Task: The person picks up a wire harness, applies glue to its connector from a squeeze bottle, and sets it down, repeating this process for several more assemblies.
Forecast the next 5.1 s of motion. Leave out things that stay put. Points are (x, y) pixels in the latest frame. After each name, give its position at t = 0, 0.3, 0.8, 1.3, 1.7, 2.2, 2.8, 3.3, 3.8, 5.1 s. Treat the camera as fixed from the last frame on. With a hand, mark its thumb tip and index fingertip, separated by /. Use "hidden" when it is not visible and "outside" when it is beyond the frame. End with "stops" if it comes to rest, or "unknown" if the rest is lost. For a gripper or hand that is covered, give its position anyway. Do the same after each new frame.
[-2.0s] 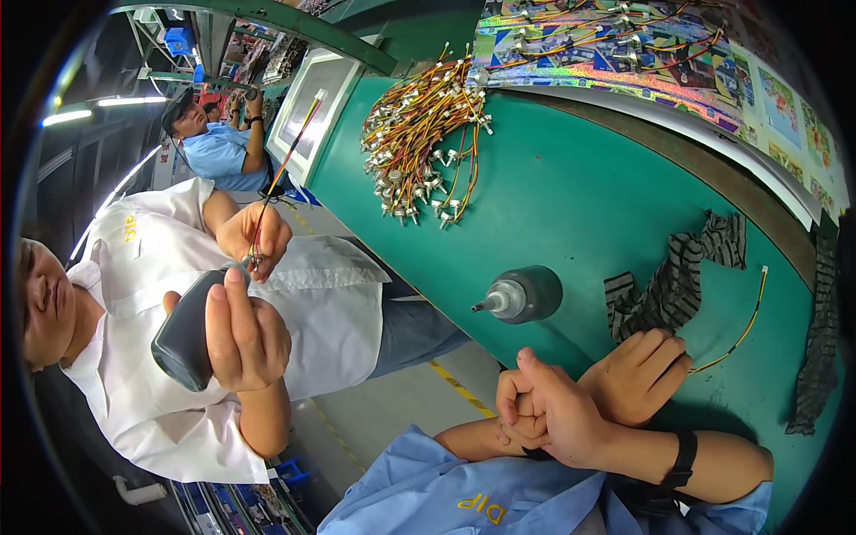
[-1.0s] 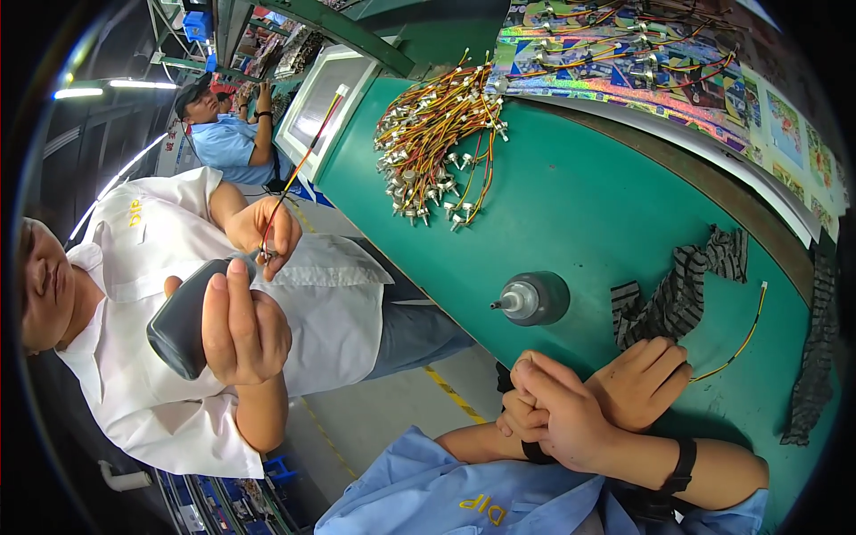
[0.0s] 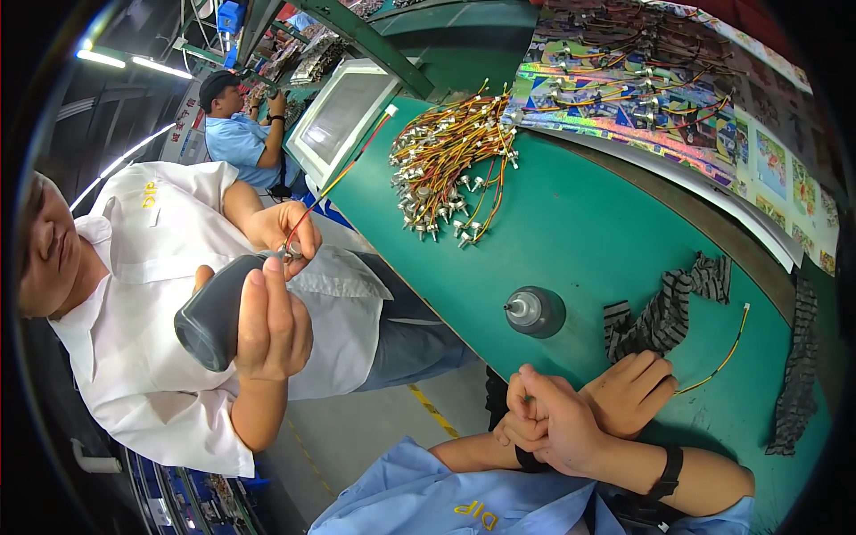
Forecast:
dark glue squeeze bottle: (218, 312) (218, 312) (218, 312) (218, 312) (449, 443) hidden hidden hidden hidden (807, 399)
yellow-red wire harness: (725, 361) (725, 360) (719, 365) (708, 394) (709, 396) (711, 363) (739, 358) (732, 352) (724, 347) (700, 360)
left hand: (657, 402)/(671, 379) (659, 405)/(670, 379) (659, 404)/(668, 383) (357, 335)/(422, 343) (477, 483)/(493, 427) (654, 396)/(666, 377) (691, 418)/(702, 403) unknown
right hand: (527, 365)/(529, 412) (518, 369)/(523, 405) (487, 401)/(510, 429) (488, 423)/(497, 385) (482, 436)/(482, 377) (743, 479)/(716, 443) (802, 453)/(770, 429) (788, 407)/(754, 391) unknown

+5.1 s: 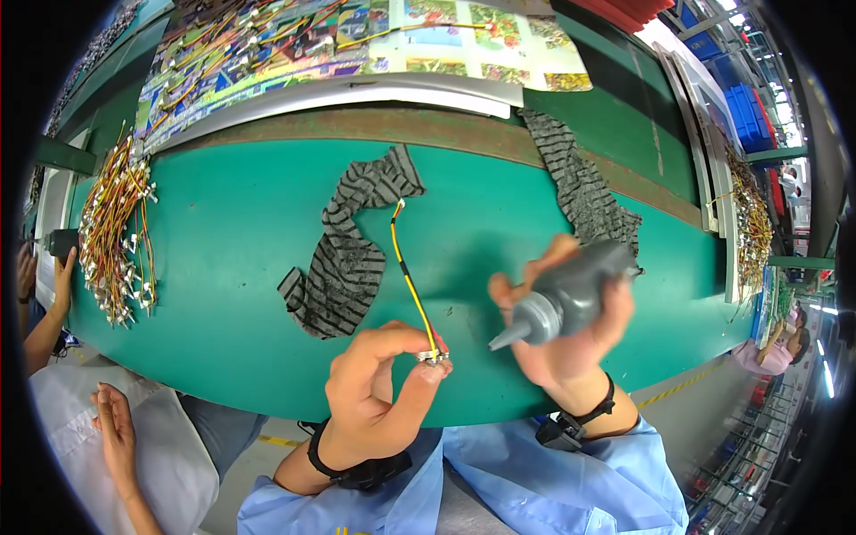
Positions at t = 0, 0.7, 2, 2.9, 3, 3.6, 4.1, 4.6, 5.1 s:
dark glue squeeze bottle: (572, 292) (563, 357) (574, 355) (579, 355) (583, 349) (583, 346) (583, 356) (584, 354) (607, 311)
right hand: (638, 265)/(552, 268) (573, 438)/(571, 317) (572, 438)/(573, 315) (576, 428)/(571, 312) (577, 419)/(571, 307) (584, 422)/(573, 312) (583, 431)/(573, 305) (578, 423)/(571, 311) (666, 340)/(591, 271)

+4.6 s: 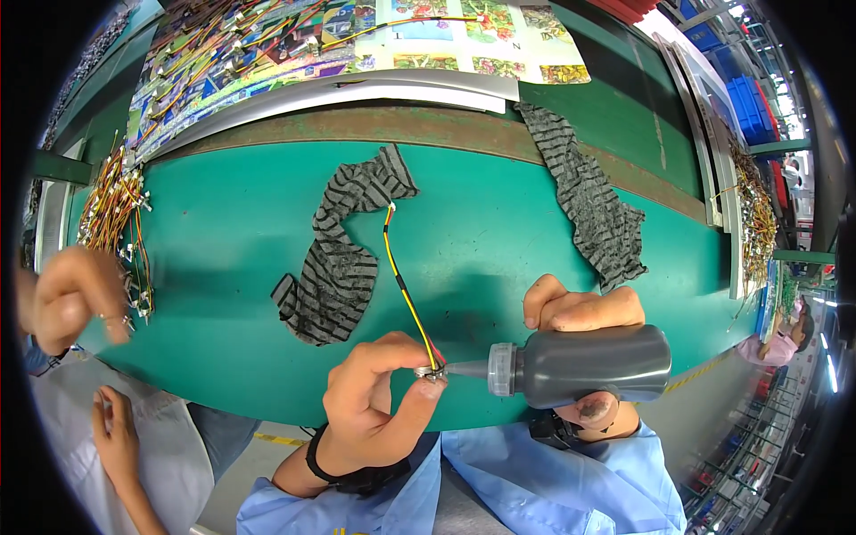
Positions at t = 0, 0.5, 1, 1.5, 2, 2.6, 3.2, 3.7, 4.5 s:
dark glue squeeze bottle: (583, 366) (608, 320) (603, 258) (590, 259) (570, 268) (568, 270) (565, 263) (560, 265) (563, 356)
yellow-red wire harness: (403, 288) (394, 288) (301, 242) (81, 205) stops
yellow-red wire harness: hidden hidden hidden hidden hidden (239, 284) (336, 306) (347, 329) (366, 271)
left hand: (427, 379)/(424, 358) (423, 375)/(417, 352) (366, 402)/(364, 358) (268, 379)/(267, 365) (154, 317)/(144, 308) (255, 352)/(246, 345) (334, 374)/(330, 358) (375, 398)/(375, 387) (401, 358)/(398, 341)
right hand: (578, 433)/(571, 316) (672, 348)/(594, 273) (658, 235)/(585, 231) (638, 233)/(567, 247) (614, 230)/(544, 265) (605, 232)/(536, 262) (600, 226)/(535, 255) (601, 224)/(532, 256) (604, 415)/(538, 306)

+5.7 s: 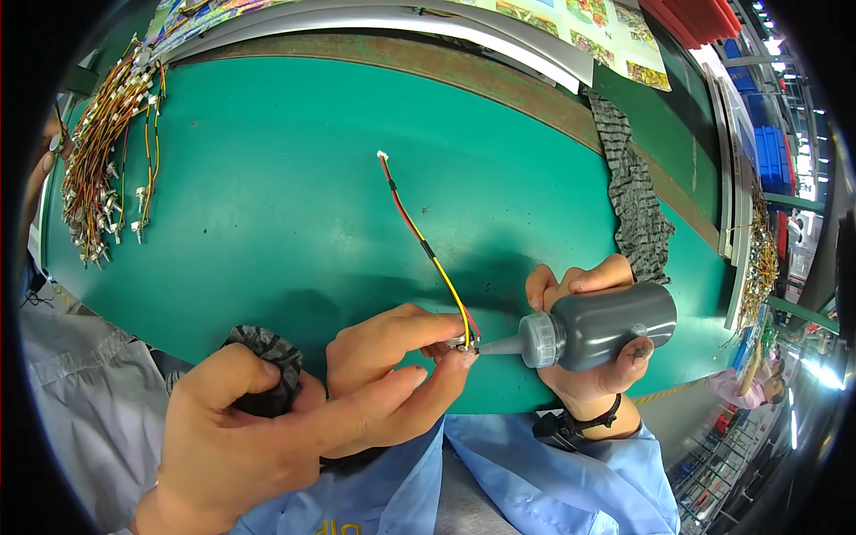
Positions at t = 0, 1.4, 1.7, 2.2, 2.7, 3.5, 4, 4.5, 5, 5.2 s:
dark glue squeeze bottle: (603, 328) (596, 328) (598, 327) (598, 327) (598, 327) (603, 330) (603, 327) (608, 319) (614, 265) (616, 271)
yellow-red wire harness: (427, 249) hidden (420, 251) (417, 254) (418, 255) (413, 253) (407, 255) (407, 254) (421, 229) (417, 222)
right hand: (647, 378)/(587, 286) (637, 368)/(578, 284) (638, 366)/(579, 282) (637, 361)/(581, 281) (636, 365)/(582, 284) (634, 363)/(580, 284) (640, 356)/(575, 289) (657, 341)/(579, 275) (659, 245)/(594, 253) (665, 253)/(601, 261)

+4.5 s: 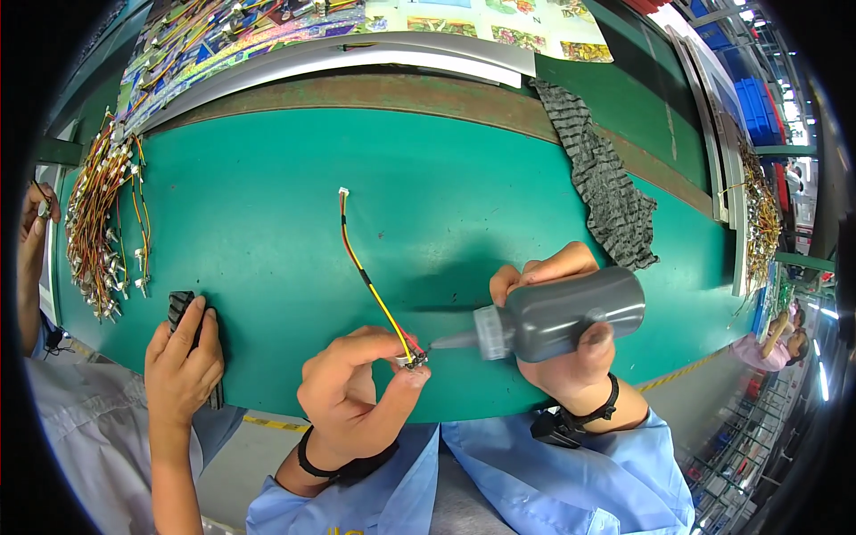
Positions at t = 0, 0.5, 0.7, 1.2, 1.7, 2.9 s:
dark glue squeeze bottle: (563, 316) (581, 255) (584, 261) (585, 265) (584, 262) (579, 257)
yellow-red wire harness: (365, 278) (370, 254) (362, 250) (336, 273) (290, 259) (412, 219)
left hand: (410, 367)/(402, 345) (393, 359)/(394, 327) (380, 358)/(381, 321) (369, 377)/(369, 333) (373, 356)/(359, 341) (362, 345)/(359, 336)
right hand: (618, 334)/(532, 273) (631, 224)/(552, 247) (639, 232)/(561, 254) (645, 235)/(561, 253) (640, 234)/(557, 252) (631, 226)/(553, 244)

